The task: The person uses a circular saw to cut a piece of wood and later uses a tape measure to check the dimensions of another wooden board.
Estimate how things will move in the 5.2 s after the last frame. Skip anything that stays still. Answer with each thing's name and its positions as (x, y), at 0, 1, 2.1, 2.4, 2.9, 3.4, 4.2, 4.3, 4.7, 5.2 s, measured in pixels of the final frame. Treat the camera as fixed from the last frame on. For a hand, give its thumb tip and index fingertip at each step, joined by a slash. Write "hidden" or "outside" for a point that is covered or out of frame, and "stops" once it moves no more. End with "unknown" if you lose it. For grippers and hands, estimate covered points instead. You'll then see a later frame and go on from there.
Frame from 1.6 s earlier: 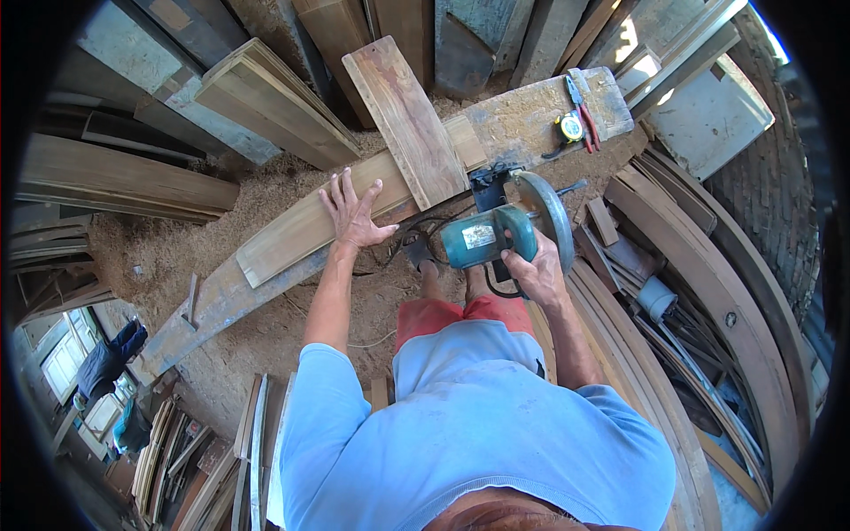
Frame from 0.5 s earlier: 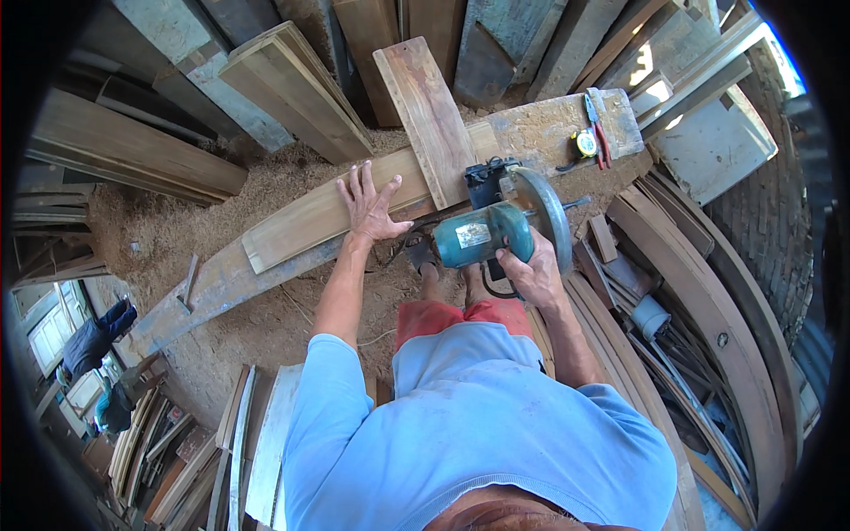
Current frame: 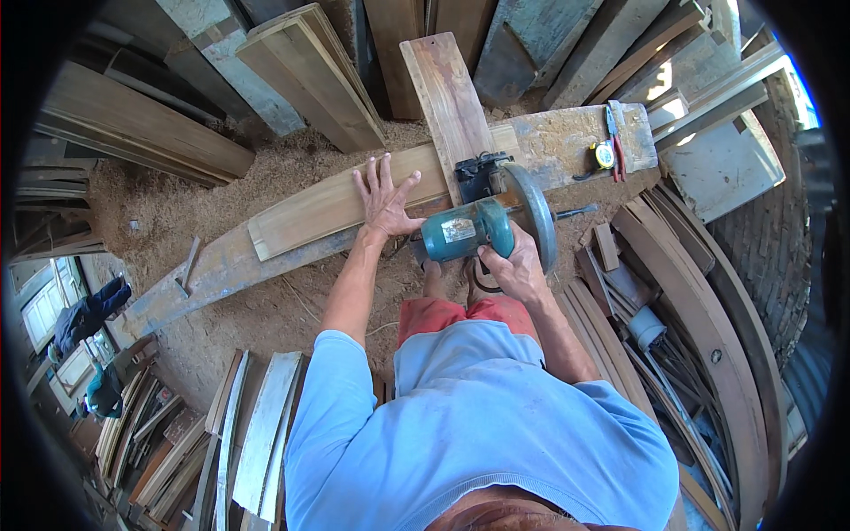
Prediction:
teal circular saw: (489, 223) (475, 187) (469, 165) (465, 154) (462, 142) (456, 124) (582, 266) (575, 277) (550, 285) (554, 267)
left hand: (423, 224)/(417, 176) (417, 224)/(419, 174) (423, 224)/(414, 173) (419, 227)/(415, 169) (418, 225)/(418, 174) (419, 227)/(416, 177) (392, 226)/(413, 182) (386, 225)/(411, 185) (388, 222)/(412, 175) (398, 225)/(414, 177)
right hand: (486, 251)/(484, 234) (472, 215)/(472, 199) (464, 186)/(466, 174) (461, 176)/(464, 166) (458, 162)/(460, 154) (448, 139)/(453, 133) (576, 275)/(578, 268) (571, 280)/(574, 277) (545, 285)/(552, 282) (538, 265)/(541, 263)

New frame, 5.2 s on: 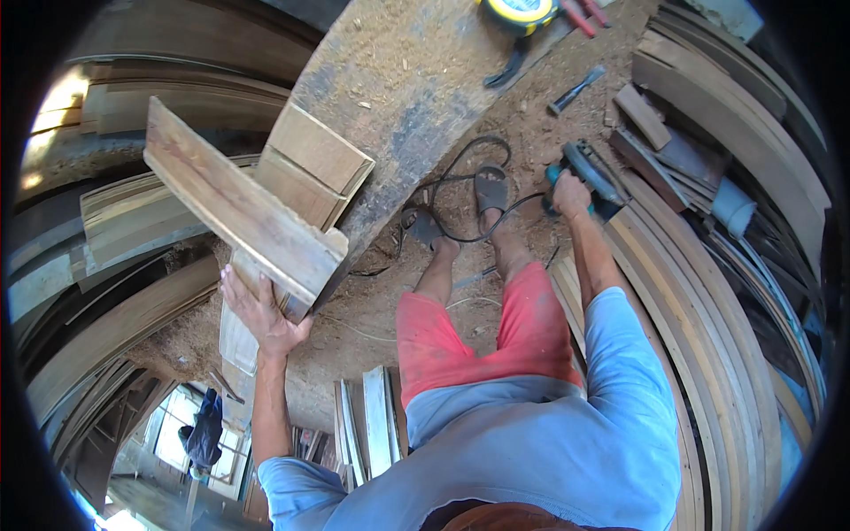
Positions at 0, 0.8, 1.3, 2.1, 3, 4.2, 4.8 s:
teal circular saw: (584, 182) (523, 163) (518, 174) stops
reddish wooden T-shaped saw guide: (239, 210) (239, 210) (239, 210) (239, 210) (239, 210) (264, 233) (341, 40)
small wood offcut: (321, 149) (321, 149) (321, 149) (597, 78) (150, 381) hidden hidden
left hand: (312, 306)/(265, 271) (319, 308)/(267, 273) (324, 297)/(274, 252) (332, 278)/(312, 246) (334, 278)/(317, 248) (302, 288)/(275, 251) (325, 283)/(264, 229)
right hand: (562, 190)/(565, 182) (506, 192)/(506, 187) (372, 148)/(396, 112) (592, 63)/(588, 71) (145, 361)/(138, 337) (247, 245)/(266, 242) (501, 84)/(491, 88)

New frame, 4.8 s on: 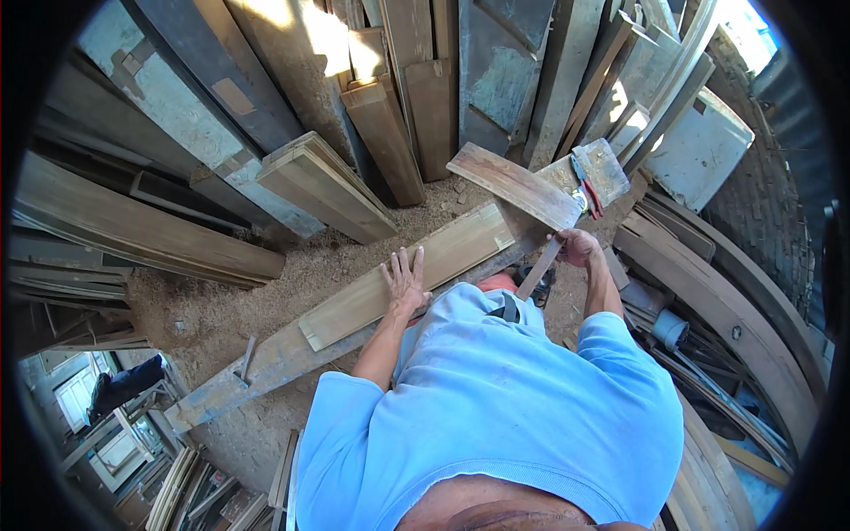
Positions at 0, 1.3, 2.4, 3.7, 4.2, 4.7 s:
yellow tape measure: (580, 200) (573, 197) (400, 298) (405, 270) (477, 232) (487, 223)
reddish wooden T-shaped saw guide: (515, 187) (494, 200) stops
left hand: (429, 298)/(418, 247) (411, 308)/(403, 266) (399, 281)/(408, 284) (330, 336)/(313, 337) (315, 334)/(302, 333) (303, 339)/(301, 340)
right hand: (558, 231)/(553, 231) (562, 206)/(586, 187) (410, 278)/(408, 272) (424, 264)/(414, 253) (493, 238)/(480, 225) (500, 238)/(486, 221)

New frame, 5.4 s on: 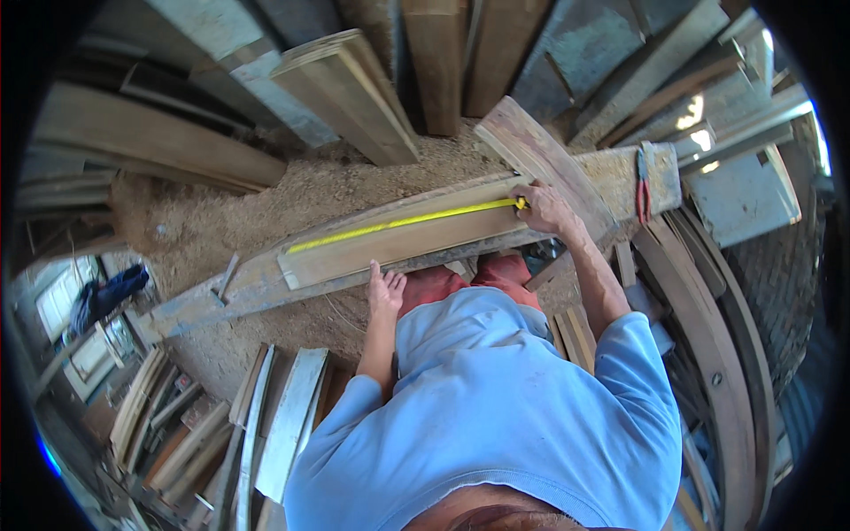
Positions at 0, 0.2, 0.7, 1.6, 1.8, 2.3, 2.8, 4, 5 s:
yellow tape measure: (522, 203) (523, 198) (530, 188) (409, 227) (399, 234) (477, 271) (515, 297) stops
long light wooden board: (402, 235) (400, 232) (392, 230) (211, 242) (206, 245) (207, 283) (228, 260) (228, 255) (229, 253)
left hand: (370, 258)/(378, 267) (363, 245)/(374, 254) (375, 240)/(368, 236) (272, 272)/(258, 243) (261, 275)/(251, 241) (172, 313)/(173, 270) (166, 308)/(167, 273) (167, 301)/(168, 271) (169, 299)/(170, 268)
right hand: (527, 212)/(518, 195) (522, 209)/(516, 191) (528, 199)/(523, 183) (407, 238)/(397, 218) (399, 246)/(390, 224) (469, 284)/(450, 246) (504, 304)/(488, 273) stops

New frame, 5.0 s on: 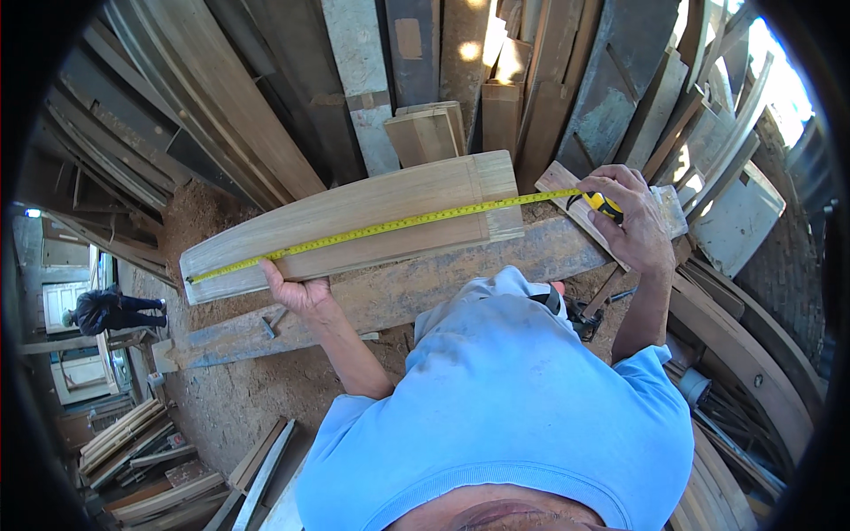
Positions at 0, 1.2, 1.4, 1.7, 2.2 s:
yellow tape measure: (602, 204) (597, 197) (595, 198) (594, 198) (562, 205)
right hand: (600, 219)/(586, 188) (596, 211)/(581, 181) (594, 212)/(579, 182) (593, 211)/(579, 182) (570, 218)/(551, 190)

